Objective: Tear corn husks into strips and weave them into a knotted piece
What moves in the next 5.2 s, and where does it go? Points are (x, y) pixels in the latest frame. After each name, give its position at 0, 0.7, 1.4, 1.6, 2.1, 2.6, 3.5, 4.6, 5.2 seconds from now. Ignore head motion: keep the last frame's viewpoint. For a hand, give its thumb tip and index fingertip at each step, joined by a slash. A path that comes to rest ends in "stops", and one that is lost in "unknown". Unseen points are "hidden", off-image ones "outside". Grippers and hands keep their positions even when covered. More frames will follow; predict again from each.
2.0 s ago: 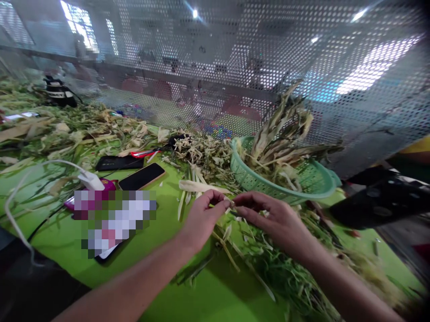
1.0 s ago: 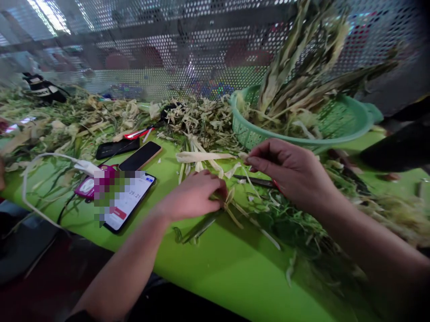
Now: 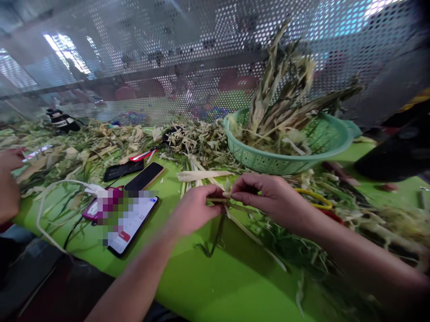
knotted corn husk piece: (224, 203) (229, 204) (229, 205) (229, 204) (227, 200) (228, 192) (224, 191) (225, 185) (227, 186)
left hand: (224, 208)/(226, 202) (236, 205)/(231, 205) (238, 200)/(232, 205) (235, 198)/(231, 203) (234, 199)/(232, 199) (234, 198)/(228, 191) (223, 195)/(227, 188) (227, 186)/(229, 189) (230, 187)/(231, 188)
right hand: (232, 193)/(235, 197) (233, 195)/(238, 201) (237, 197)/(238, 202) (235, 196)/(236, 200) (233, 191)/(234, 195) (232, 185)/(238, 193) (230, 187)/(236, 193) (230, 182)/(232, 187) (233, 185)/(235, 191)

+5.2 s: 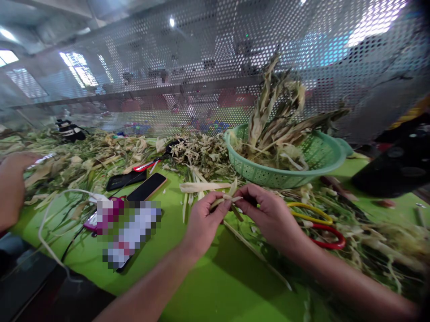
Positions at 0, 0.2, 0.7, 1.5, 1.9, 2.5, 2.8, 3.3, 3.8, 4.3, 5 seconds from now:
knotted corn husk piece: (229, 199) (229, 199) (229, 200) (231, 204) (229, 203) (228, 201) (231, 204) (223, 197) (216, 200) (217, 205) (201, 243)
thin green husk strand: hidden hidden hidden hidden hidden hidden hidden hidden hidden (328, 303) (242, 226)
left hand: (232, 201)/(233, 201) (231, 199)/(231, 200) (230, 199)/(229, 201) (234, 207)/(233, 208) (232, 206)/(232, 207) (231, 201)/(230, 203) (235, 204)/(232, 203) (225, 197)/(224, 199) (218, 193)/(214, 192) (221, 198)/(218, 196) (203, 241)/(202, 233)
right hand: (235, 199)/(237, 204) (235, 198)/(238, 204) (236, 201)/(237, 206) (237, 198)/(240, 202) (234, 196)/(238, 201) (236, 197)/(241, 204) (236, 197)/(241, 204) (229, 201)/(232, 207) (276, 193)/(277, 193) (337, 309)/(327, 302) (246, 233)/(246, 230)

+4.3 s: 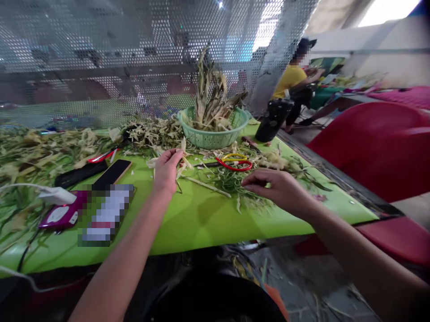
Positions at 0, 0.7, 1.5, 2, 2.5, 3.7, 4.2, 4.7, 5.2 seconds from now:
knotted corn husk piece: (181, 158) (176, 187) (175, 186) (185, 190) (180, 186) (192, 190) (189, 191) (197, 199) (187, 190)
thin green husk strand: (243, 186) (202, 174) (201, 175) (214, 165) (214, 169) (198, 184) (197, 187) (200, 193) (193, 190)
left hand: (183, 151)/(181, 153) (176, 182)/(175, 181) (176, 184)/(175, 181) (187, 188)/(185, 185) (181, 187)/(179, 184) (193, 189)/(191, 187) (192, 187)/(189, 187) (203, 203)/(203, 200) (188, 186)/(185, 185)
right hand: (246, 185)/(243, 187) (205, 177)/(205, 176) (203, 178)/(205, 175) (220, 171)/(223, 166) (217, 172)/(217, 167) (201, 190)/(196, 178) (201, 186)/(200, 186) (202, 193)/(203, 192) (198, 193)/(195, 192)

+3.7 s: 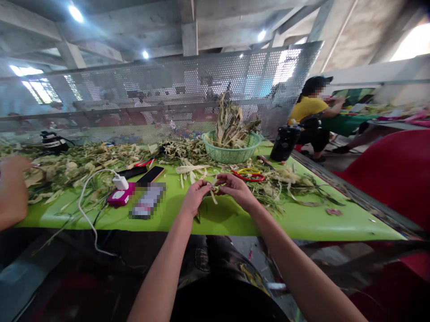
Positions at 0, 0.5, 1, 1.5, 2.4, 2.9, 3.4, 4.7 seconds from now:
left hand: (213, 185)/(211, 186) (212, 186)/(209, 187) (220, 199)/(220, 198) (209, 184)/(206, 185) (219, 194)/(218, 193) (212, 191)/(212, 190) (218, 194)/(216, 193) (222, 190)/(218, 183)
right hand: (219, 188)/(215, 180) (219, 186)/(218, 186) (220, 190)/(221, 191) (217, 191)/(214, 191) (221, 186)/(221, 187) (215, 193)/(213, 196) (219, 188)/(220, 190) (221, 188)/(221, 187)

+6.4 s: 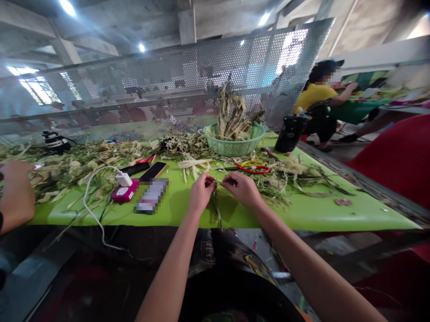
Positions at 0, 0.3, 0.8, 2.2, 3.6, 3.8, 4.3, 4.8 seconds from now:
knotted corn husk piece: (215, 187) (218, 189) (218, 188) (218, 188) (221, 186) stops
right hand: (222, 184)/(224, 184) (221, 183)/(224, 184) (224, 181)/(222, 178) (223, 185)/(220, 186) (229, 179)/(230, 178) (230, 178)/(231, 177) (228, 179)/(229, 179) (224, 178)/(225, 178)

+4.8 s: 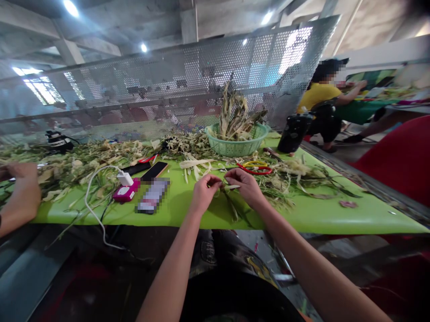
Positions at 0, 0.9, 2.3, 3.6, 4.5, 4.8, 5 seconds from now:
right hand: (225, 179)/(227, 178) (222, 182)/(222, 182) (223, 182)/(223, 183) (238, 168)/(240, 177) (239, 171)/(237, 176) (236, 171)/(235, 166) (236, 171)/(237, 169)

